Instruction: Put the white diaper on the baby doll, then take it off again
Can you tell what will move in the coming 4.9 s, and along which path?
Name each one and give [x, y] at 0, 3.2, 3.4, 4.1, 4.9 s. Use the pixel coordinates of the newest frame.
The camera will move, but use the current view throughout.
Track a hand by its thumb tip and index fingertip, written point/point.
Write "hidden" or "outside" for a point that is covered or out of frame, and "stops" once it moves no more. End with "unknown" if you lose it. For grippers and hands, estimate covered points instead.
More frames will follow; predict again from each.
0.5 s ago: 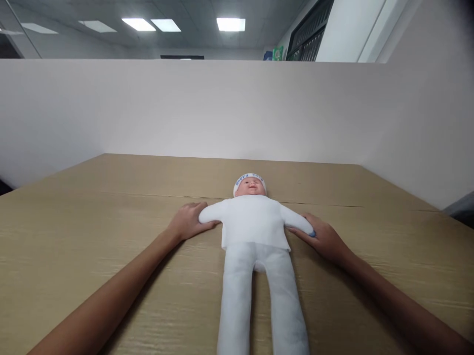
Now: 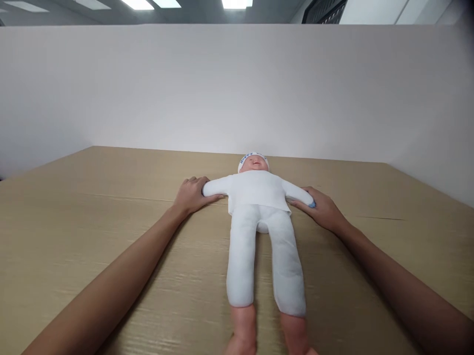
baby doll in white clothes: [258, 205] [278, 245] [278, 245] [276, 232] [275, 197]
white diaper: hidden outside outside outside [262, 281]
right hand: [293, 201]/[296, 195] outside outside outside [240, 229]/[236, 210]

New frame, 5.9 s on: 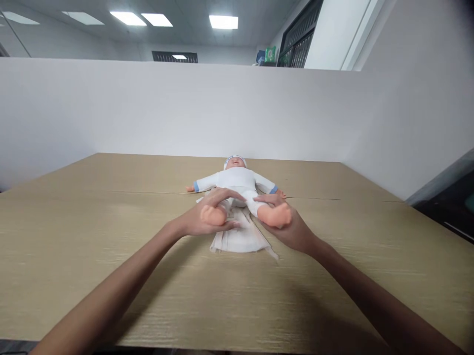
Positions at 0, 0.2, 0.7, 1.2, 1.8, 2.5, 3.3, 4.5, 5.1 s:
baby doll in white clothes: [239, 187] [237, 189] [234, 188] [235, 201] stops
white diaper: [240, 232] [240, 232] [240, 232] [238, 229] [238, 216] [236, 204] [239, 219] [238, 219] [235, 215]
left hand: [241, 226]/[246, 204] [218, 241]/[228, 225] [208, 238]/[228, 228] [219, 246]/[227, 227] [228, 213]/[228, 215] [228, 184]/[229, 192] [260, 203]/[256, 198] [257, 211]/[253, 195] [205, 210]/[201, 208]
right hand: [263, 220]/[254, 203] [277, 235]/[258, 230] [270, 241]/[258, 234] [273, 233]/[258, 230] [260, 217]/[256, 221] [249, 188]/[245, 193] [270, 215]/[278, 217] [251, 199]/[251, 200] [252, 206]/[248, 191]

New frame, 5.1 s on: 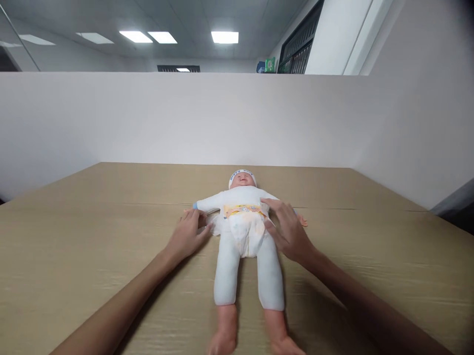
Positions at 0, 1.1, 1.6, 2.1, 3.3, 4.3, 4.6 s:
left hand: [211, 223]/[206, 220] [225, 196]/[228, 207] [226, 205]/[224, 209] [245, 262]/[239, 265] [241, 250]/[233, 248] [236, 245]/[238, 244] [235, 241]/[235, 242]
right hand: [264, 220]/[259, 203] [232, 208]/[238, 215] [247, 209]/[247, 209] [263, 262]/[264, 264] [255, 258]/[259, 256] [260, 249]/[265, 255] [261, 248]/[265, 250]

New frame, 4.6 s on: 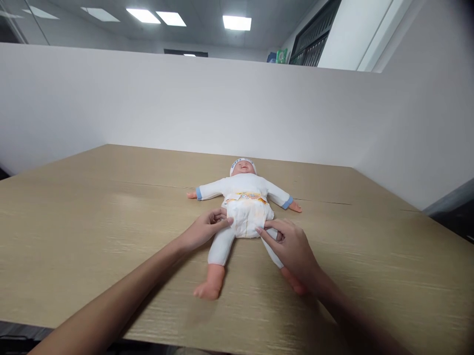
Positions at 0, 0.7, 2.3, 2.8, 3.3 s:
baby doll in white clothes: [244, 197] [245, 195] outside outside outside
white diaper: [247, 216] [247, 215] hidden outside outside
left hand: [235, 220]/[235, 222] [231, 215]/[238, 197] unknown
right hand: [259, 229]/[262, 231] [267, 217]/[263, 197] outside outside outside

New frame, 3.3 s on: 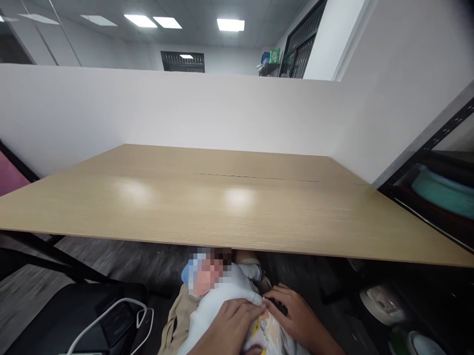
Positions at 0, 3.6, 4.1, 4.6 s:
baby doll in white clothes: [226, 304] hidden [208, 307] [237, 293]
right hand: [265, 301]/[263, 309] [278, 270]/[273, 254] [225, 286]/[219, 274] [263, 262]/[255, 244]

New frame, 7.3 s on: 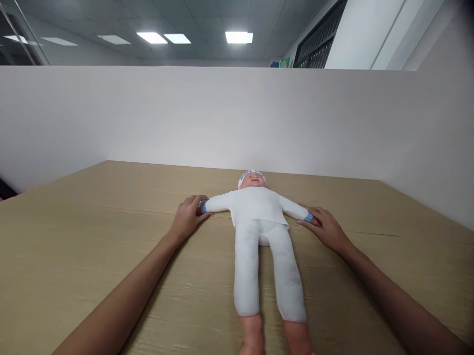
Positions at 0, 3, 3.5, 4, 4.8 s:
baby doll in white clothes: [260, 220] [275, 251] [275, 251] [272, 246] [268, 214]
white diaper: hidden outside outside outside [265, 323]
right hand: [300, 221]/[299, 205] outside outside outside [245, 262]/[238, 234]

